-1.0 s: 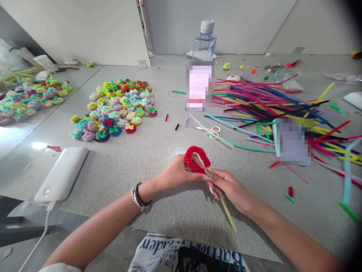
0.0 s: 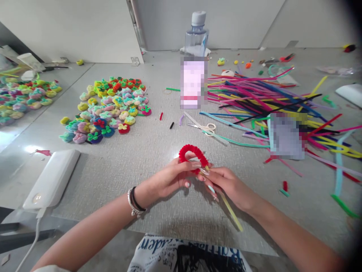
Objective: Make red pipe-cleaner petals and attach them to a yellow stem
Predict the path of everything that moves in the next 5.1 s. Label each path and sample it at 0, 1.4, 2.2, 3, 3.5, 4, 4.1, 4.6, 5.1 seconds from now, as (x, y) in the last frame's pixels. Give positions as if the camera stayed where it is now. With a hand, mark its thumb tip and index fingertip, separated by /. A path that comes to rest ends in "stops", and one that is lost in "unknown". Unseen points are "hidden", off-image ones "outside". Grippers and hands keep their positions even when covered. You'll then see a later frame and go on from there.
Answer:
red pipe-cleaner loop on a yellow stem: (197, 162) (187, 157) (188, 160) (185, 157) (182, 155) (181, 155) (183, 156) (189, 161) (190, 162)
right hand: (200, 170)/(200, 186) (199, 172)/(203, 191) (200, 165)/(202, 176) (204, 165)/(208, 177) (205, 167)/(210, 179) (197, 173)/(199, 163) (194, 176)/(198, 171) (195, 175)/(196, 182) (199, 173)/(205, 182)

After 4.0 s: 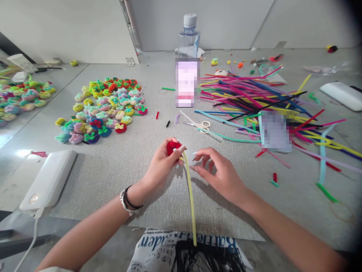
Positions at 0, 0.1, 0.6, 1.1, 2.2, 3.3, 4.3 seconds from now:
red pipe-cleaner loop on a yellow stem: (176, 150) (179, 152) (185, 157) (185, 157) (191, 158) (181, 147) (186, 144)
left hand: (187, 148)/(180, 145) (189, 150)/(182, 147) (194, 157)/(189, 153) (196, 156)/(190, 154) (203, 161)/(203, 171) (190, 150)/(193, 157) (189, 149)/(188, 160)
right hand: (193, 167)/(195, 158) (190, 171)/(194, 166) (191, 169)/(192, 176) (195, 168)/(200, 175) (196, 158)/(193, 167) (212, 154)/(210, 143) (281, 134)/(289, 118)

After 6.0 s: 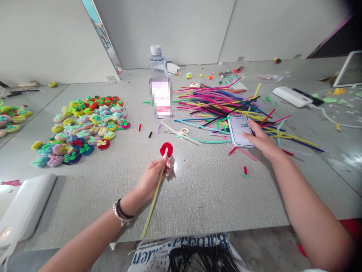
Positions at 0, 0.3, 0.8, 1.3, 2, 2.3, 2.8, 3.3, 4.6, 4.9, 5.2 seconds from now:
right hand: (240, 132)/(246, 119) (239, 132)/(245, 119) (244, 133)/(248, 118) (251, 128)/(241, 125) (240, 131)/(245, 115) (247, 129)/(252, 114) (248, 136)/(252, 118) (248, 128)/(249, 118) (234, 130)/(248, 119) (242, 129)/(248, 116) (248, 138)/(250, 122)

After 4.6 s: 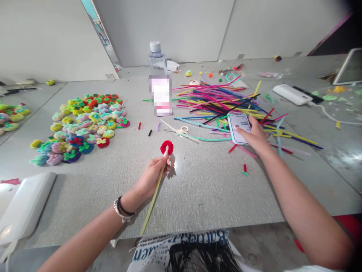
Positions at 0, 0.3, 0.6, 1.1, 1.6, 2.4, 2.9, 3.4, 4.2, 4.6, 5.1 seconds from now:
right hand: (234, 128)/(248, 117) (242, 127)/(248, 114) (248, 136)/(250, 119) (247, 126)/(249, 120) (248, 126)/(249, 119) unknown

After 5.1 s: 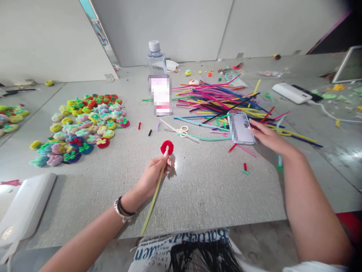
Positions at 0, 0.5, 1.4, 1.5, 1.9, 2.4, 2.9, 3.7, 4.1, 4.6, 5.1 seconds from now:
red pipe-cleaner loop on a yellow stem: (167, 151) (167, 152) (181, 149) (182, 154) (186, 161) (186, 157) (187, 160) (190, 169) (189, 166) (187, 157) (187, 157)
left hand: (171, 155)/(169, 166) (171, 155)/(169, 166) (184, 154)/(183, 169) (184, 162)/(182, 177) (184, 163)/(175, 182) (180, 163)/(178, 175) (177, 161)/(174, 173) (181, 168)/(177, 179) (179, 164)/(176, 175) (181, 160)/(176, 172) (178, 160)/(178, 161)
right hand: (248, 129)/(246, 120) (243, 134)/(247, 117) (182, 144)/(179, 134) (179, 161)/(177, 139) (177, 171)/(178, 164) (180, 165)/(179, 157) (180, 167)/(183, 161) (182, 179)/(188, 168) (181, 173)/(188, 162) (180, 166)/(183, 156) (180, 163)/(183, 154)

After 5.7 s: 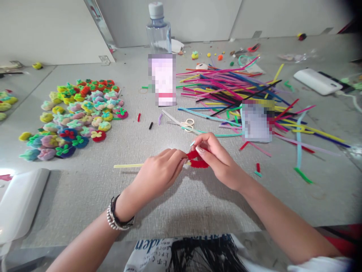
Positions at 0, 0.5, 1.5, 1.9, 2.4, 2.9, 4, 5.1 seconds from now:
red pipe-cleaner loop on a yellow stem: (192, 160) (194, 160) (192, 164) (191, 168) (189, 161) (186, 160) (190, 165) (187, 162)
left hand: (185, 161)/(184, 163) (187, 164)/(181, 166) (186, 164)/(186, 173) (185, 164)/(185, 174) (179, 159)/(179, 168) (179, 155)/(178, 164) (183, 161)/(182, 168) (183, 161)/(180, 165)
right hand: (196, 151)/(194, 148) (196, 152)/(193, 148) (193, 158)/(188, 151) (191, 159)/(186, 152) (189, 151)/(187, 151) (189, 151)/(190, 152) (185, 157)/(186, 159) (185, 152)/(185, 156)

